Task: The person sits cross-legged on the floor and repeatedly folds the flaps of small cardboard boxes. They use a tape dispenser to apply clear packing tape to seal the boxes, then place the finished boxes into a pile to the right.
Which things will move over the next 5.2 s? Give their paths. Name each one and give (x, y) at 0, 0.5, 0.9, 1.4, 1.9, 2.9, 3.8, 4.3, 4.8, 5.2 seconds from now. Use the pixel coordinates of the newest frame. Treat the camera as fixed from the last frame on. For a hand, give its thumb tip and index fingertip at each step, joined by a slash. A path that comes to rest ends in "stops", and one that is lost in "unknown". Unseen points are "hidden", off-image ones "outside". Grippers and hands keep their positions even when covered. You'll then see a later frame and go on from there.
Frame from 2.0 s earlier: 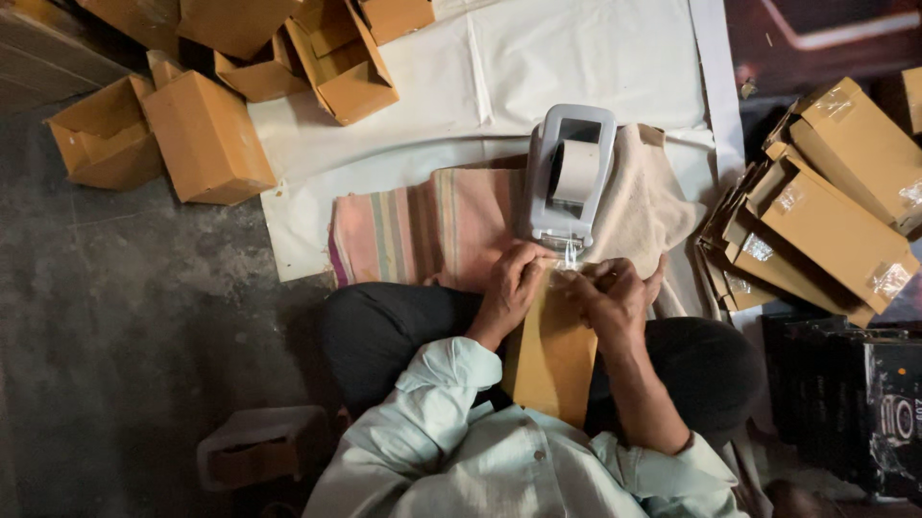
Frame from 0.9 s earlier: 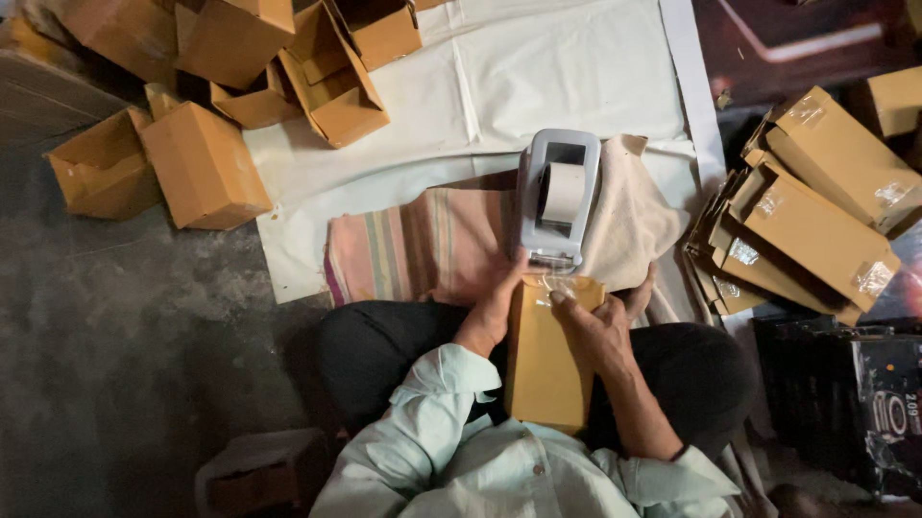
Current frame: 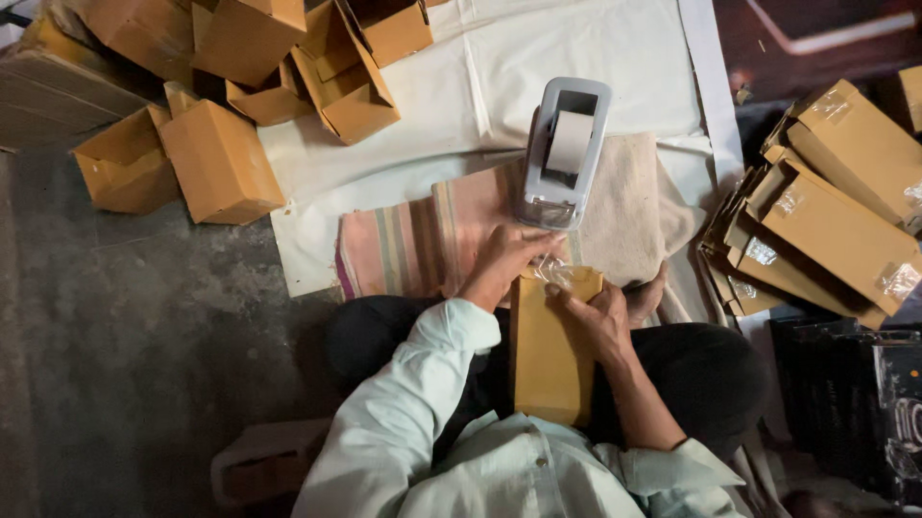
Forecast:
small brown cardboard box: (555, 345) (537, 343) (535, 339) (537, 340) (536, 335) (537, 332) (544, 343) (539, 356) (538, 370) (532, 282)
left hand: (559, 237)/(560, 241) (562, 228)/(558, 244) (558, 242)/(558, 244) (555, 246)/(553, 244) (556, 240)/(556, 236) (551, 236)/(554, 240) (548, 248)/(539, 250) (524, 263)/(505, 256) (552, 345)/(519, 312) (489, 227)/(475, 221)
right hand: (557, 292)/(560, 287) (546, 289)/(548, 288) (543, 290)/(551, 280) (544, 286)/(554, 279) (545, 280)/(553, 276) (549, 277)/(553, 272) (548, 270)/(552, 274) (526, 324)/(548, 292) (533, 382)/(529, 318) (596, 291)/(598, 274)

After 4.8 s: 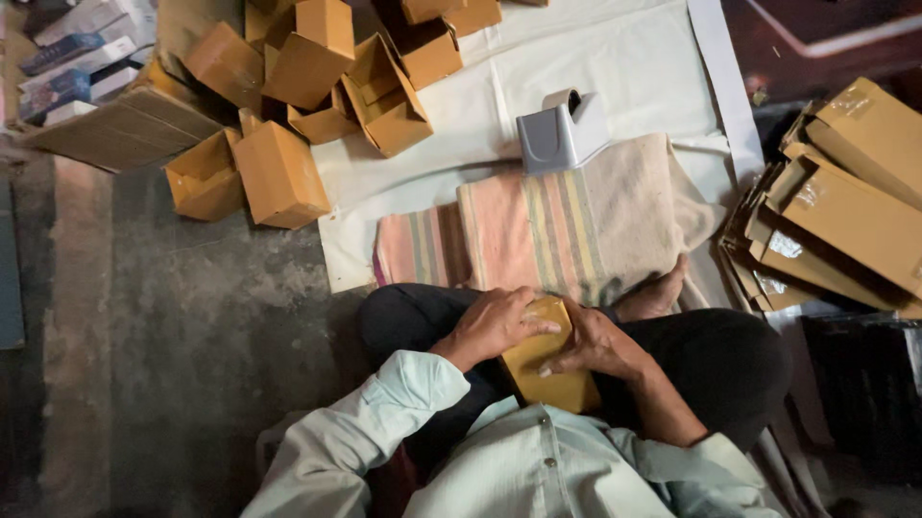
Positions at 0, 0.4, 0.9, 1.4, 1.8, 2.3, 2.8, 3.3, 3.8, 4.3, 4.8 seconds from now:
small brown cardboard box: (547, 357) (541, 275) (546, 273) (561, 279) (572, 297) (568, 303) (561, 316) (545, 300) (552, 238) (552, 250) (571, 251)
gray tape dispenser: (562, 132) (562, 132) (562, 132) (562, 132) (562, 132) (562, 132) (562, 132) (562, 132) (562, 132) (552, 114) (617, 107)
left hand: (559, 330)/(530, 303) (497, 222)/(487, 221) (483, 272)/(480, 270) (606, 266)/(604, 221) (578, 264)/(566, 246) (565, 258)/(558, 252) (561, 264)/(567, 251) (482, 278)/(477, 268) (502, 214)/(485, 213) (568, 133)/(493, 109) (582, 177)/(501, 135)
right hand: (542, 367)/(539, 309) (603, 283)/(607, 271) (601, 273)/(626, 260) (595, 273)/(629, 268) (623, 276)/(626, 268) (615, 282)/(611, 277) (584, 296)/(597, 284) (600, 291)/(616, 257) (598, 217)/(616, 190) (589, 230)/(606, 203) (597, 235)/(611, 212)

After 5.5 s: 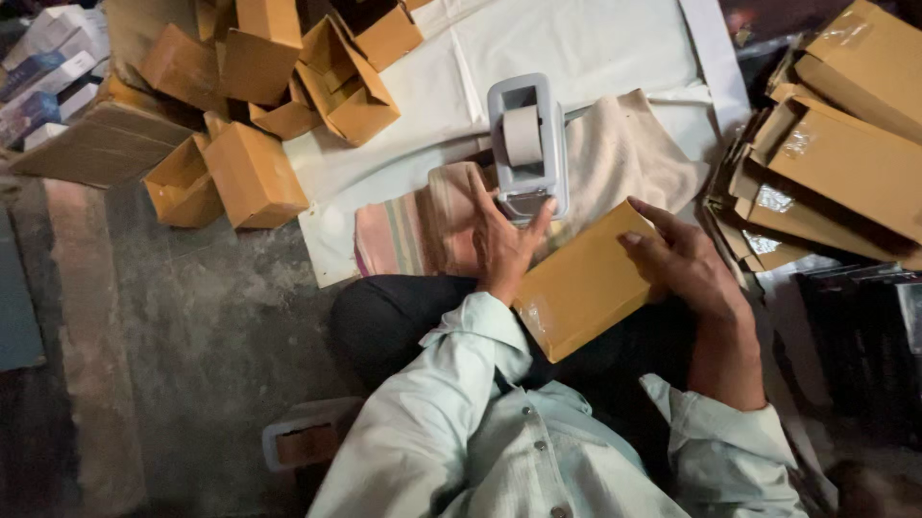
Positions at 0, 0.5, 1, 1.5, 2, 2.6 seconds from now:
small brown cardboard box: (588, 281) (634, 141) (563, 92) (549, 187) (559, 142) (557, 135)
gray tape dispenser: (526, 147) (508, 157) (486, 102) (459, 173) (497, 198) (494, 184)
left hand: (552, 210)/(471, 172) (436, 123)/(476, 108) (480, 72)/(477, 55) (469, 158)/(474, 163) (475, 133)/(474, 119) (462, 133)/(480, 119)
right hand: (633, 239)/(634, 208) (664, 182)/(641, 163) (609, 137)/(593, 119) (609, 199)/(594, 188) (614, 183)/(596, 181) (614, 169)/(596, 169)

